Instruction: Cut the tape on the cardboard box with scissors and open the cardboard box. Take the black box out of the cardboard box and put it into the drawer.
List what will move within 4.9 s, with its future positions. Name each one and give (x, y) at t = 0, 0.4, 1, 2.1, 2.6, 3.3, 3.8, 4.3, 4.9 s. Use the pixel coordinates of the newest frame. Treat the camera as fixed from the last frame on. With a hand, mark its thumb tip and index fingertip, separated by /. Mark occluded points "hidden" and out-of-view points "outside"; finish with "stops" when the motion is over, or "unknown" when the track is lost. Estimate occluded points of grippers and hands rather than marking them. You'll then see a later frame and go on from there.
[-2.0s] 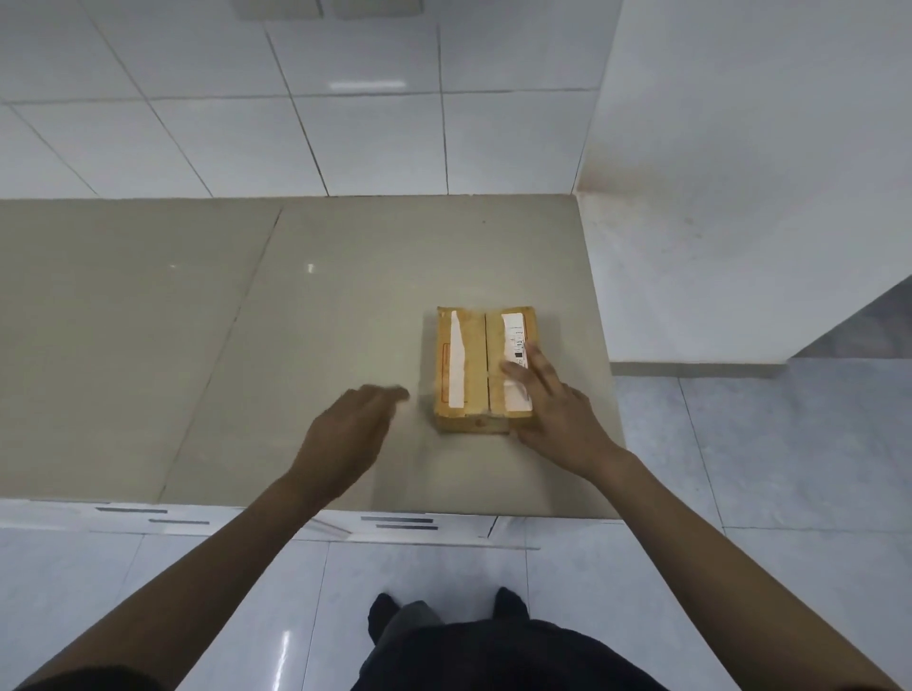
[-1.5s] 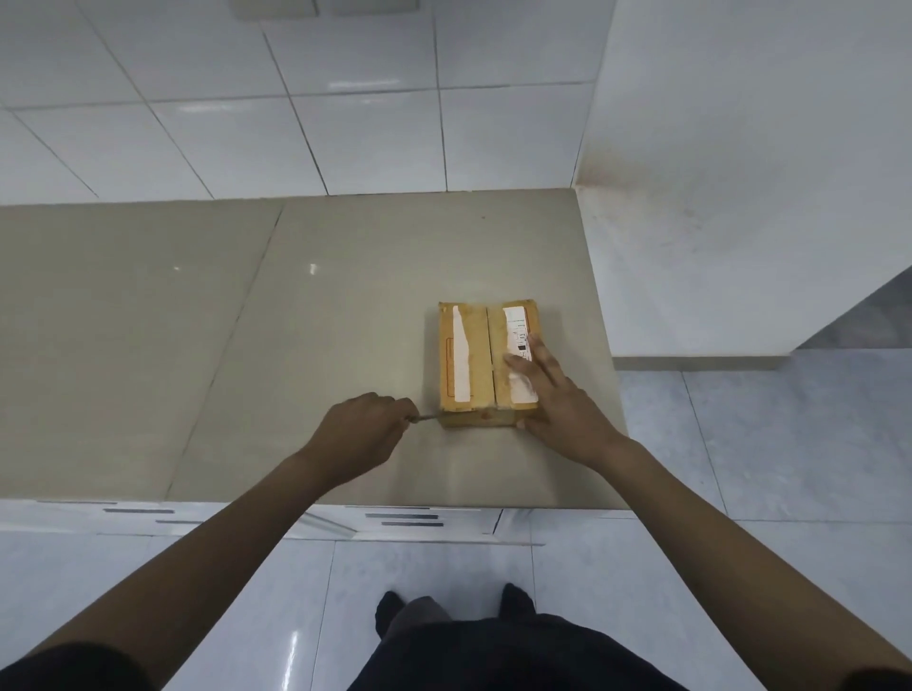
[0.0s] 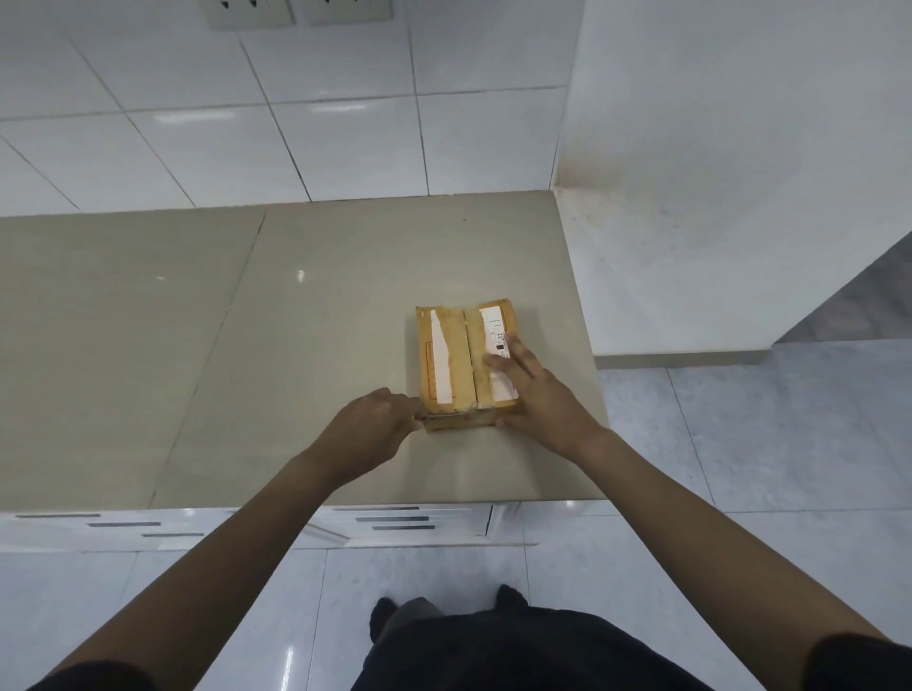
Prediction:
yellow-handled scissors: (419, 416) (436, 413) (379, 383) (360, 399) stops
brown cardboard box: (469, 363) (469, 362) (466, 368) (472, 395) (473, 396) (477, 390) (477, 392) (479, 393) (485, 348)
small black box: hidden hidden hidden hidden hidden (447, 376) (447, 376) (447, 376) (457, 346)
left hand: (420, 417)/(425, 414) (430, 414)/(438, 411) (397, 392)/(396, 374) (481, 399)/(441, 353) (492, 405)/(439, 342) (408, 430)/(369, 358) (412, 373)/(429, 367) (463, 449)/(435, 350) (473, 410)/(432, 326)
right hand: (500, 418)/(489, 355) (494, 418)/(487, 357) (473, 411)/(471, 404) (609, 362)/(600, 365) (534, 422)/(539, 399) (564, 381)/(570, 359) (515, 368)/(511, 387) (513, 378)/(491, 337) (445, 382)/(478, 360)

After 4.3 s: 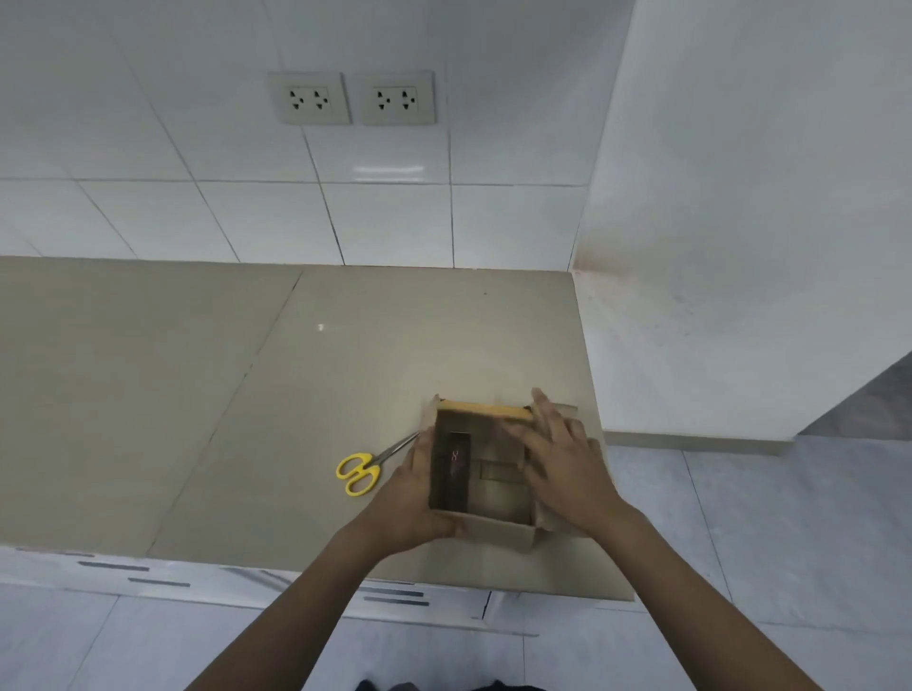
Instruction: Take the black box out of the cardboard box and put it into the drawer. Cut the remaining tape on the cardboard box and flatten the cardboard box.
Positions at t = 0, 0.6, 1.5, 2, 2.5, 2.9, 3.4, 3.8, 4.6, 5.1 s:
brown cardboard box: (487, 470) (496, 426) (513, 409) stops
small black box: (456, 469) (469, 424) (360, 531) (358, 516) (365, 521) (361, 531) (381, 644) (358, 667) hidden hidden
white drawer: (389, 583) (389, 583) (389, 583) (366, 578) (364, 595) (356, 648) (343, 678) (337, 680) (357, 584) (379, 584)
left hand: (466, 529)/(447, 422) (479, 487)/(446, 397) (318, 539)/(331, 548) (344, 564)/(377, 570) (325, 594)/(372, 597) (306, 655)/(362, 663) outside outside (343, 572)/(371, 575) (391, 496)/(395, 493)
right hand: (522, 458)/(503, 415) (454, 454)/(488, 433) (406, 551)/(422, 523) (399, 526)/(415, 496) (403, 527)/(419, 498) (401, 537)/(411, 505) (412, 654)/(407, 614) (370, 616)/(374, 575) (371, 616)/(385, 538) (501, 532)/(493, 485)

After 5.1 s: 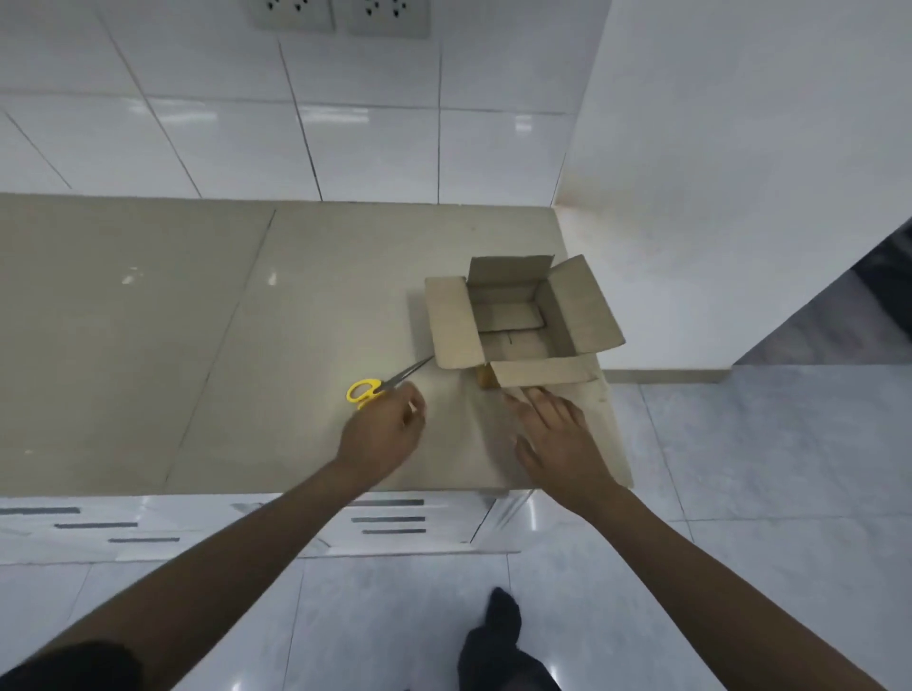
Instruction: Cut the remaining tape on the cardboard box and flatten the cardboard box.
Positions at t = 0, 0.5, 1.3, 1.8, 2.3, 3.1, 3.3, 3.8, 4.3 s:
yellow-handled scissors: (383, 386) (392, 379) (390, 345) (457, 316) (484, 310) (413, 369) (414, 376) (418, 397) (418, 397)
brown cardboard box: (519, 322) (517, 326) (525, 338) (522, 339) (522, 339) (512, 335) (496, 329) (496, 322) (500, 330)
left hand: (417, 413)/(419, 410) (394, 387)/(405, 364) (380, 343)/(378, 360) (448, 307)/(431, 319) (478, 303)/(468, 311) (403, 377)/(397, 389) (427, 373)/(413, 347) (489, 291)/(506, 274) (512, 307)/(503, 273)
right hand: (521, 437)/(510, 397) (543, 360)/(528, 357) (533, 352)/(534, 286) (533, 351)/(538, 280) (529, 347)/(536, 276) (512, 337)/(521, 302) (496, 328)/(509, 304) (513, 324)/(512, 321) (521, 412)/(507, 400)

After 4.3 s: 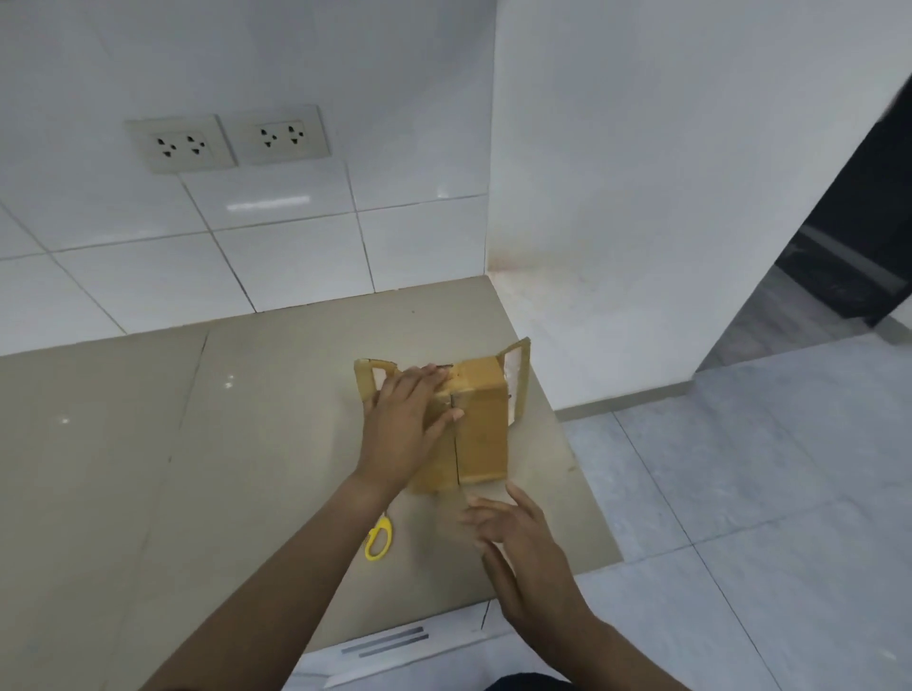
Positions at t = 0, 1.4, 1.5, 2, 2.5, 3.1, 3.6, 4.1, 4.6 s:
brown cardboard box: (453, 425) (425, 407) (426, 407) (433, 418) (428, 416) (433, 417) (431, 415) (432, 405) (419, 366)
left hand: (457, 406)/(443, 371) (413, 380)/(388, 365) (414, 379)/(388, 365) (395, 386)/(383, 336) (346, 407)/(329, 356) (417, 406)/(394, 364) (413, 394)/(397, 378) (362, 377)/(385, 359) (276, 386)/(333, 347)
right hand: (484, 534)/(466, 523) (585, 512)/(631, 505) (586, 509)/(645, 503) (494, 445)/(509, 407) (495, 401)/(486, 399) (455, 398)/(459, 396) (433, 391)/(448, 400) (514, 427)/(532, 417) (551, 375)/(514, 346)

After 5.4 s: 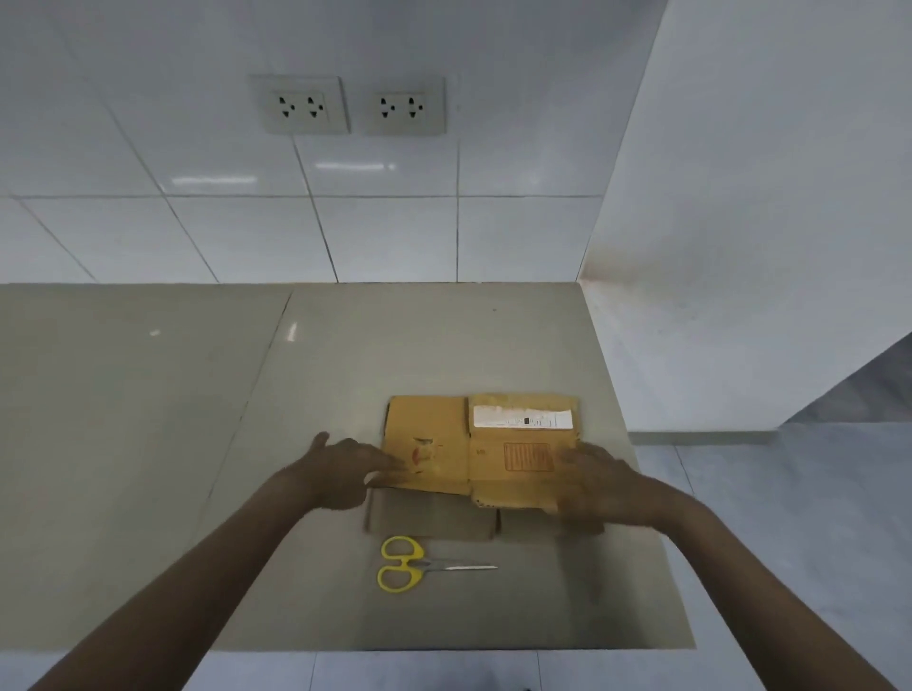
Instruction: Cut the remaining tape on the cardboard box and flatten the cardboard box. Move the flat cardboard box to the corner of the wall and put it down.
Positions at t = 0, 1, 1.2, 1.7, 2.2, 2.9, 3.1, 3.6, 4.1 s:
brown cardboard box: (482, 456) (476, 458) (475, 461) (556, 470) (772, 517) outside outside (880, 419) (769, 439)
left hand: (352, 477)/(406, 463) (385, 426)/(353, 420) (397, 425)/(391, 435) (458, 421)/(459, 432) (657, 467)/(651, 472) (805, 421)/(788, 426) (821, 397)/(804, 405) (806, 381)/(789, 391) (723, 412)/(711, 417)
right hand: (541, 503)/(551, 448) (550, 446)/(585, 431) (547, 451)/(583, 427) (664, 451)/(676, 421) outside/(904, 452) outside outside outside (825, 426)/(811, 419)

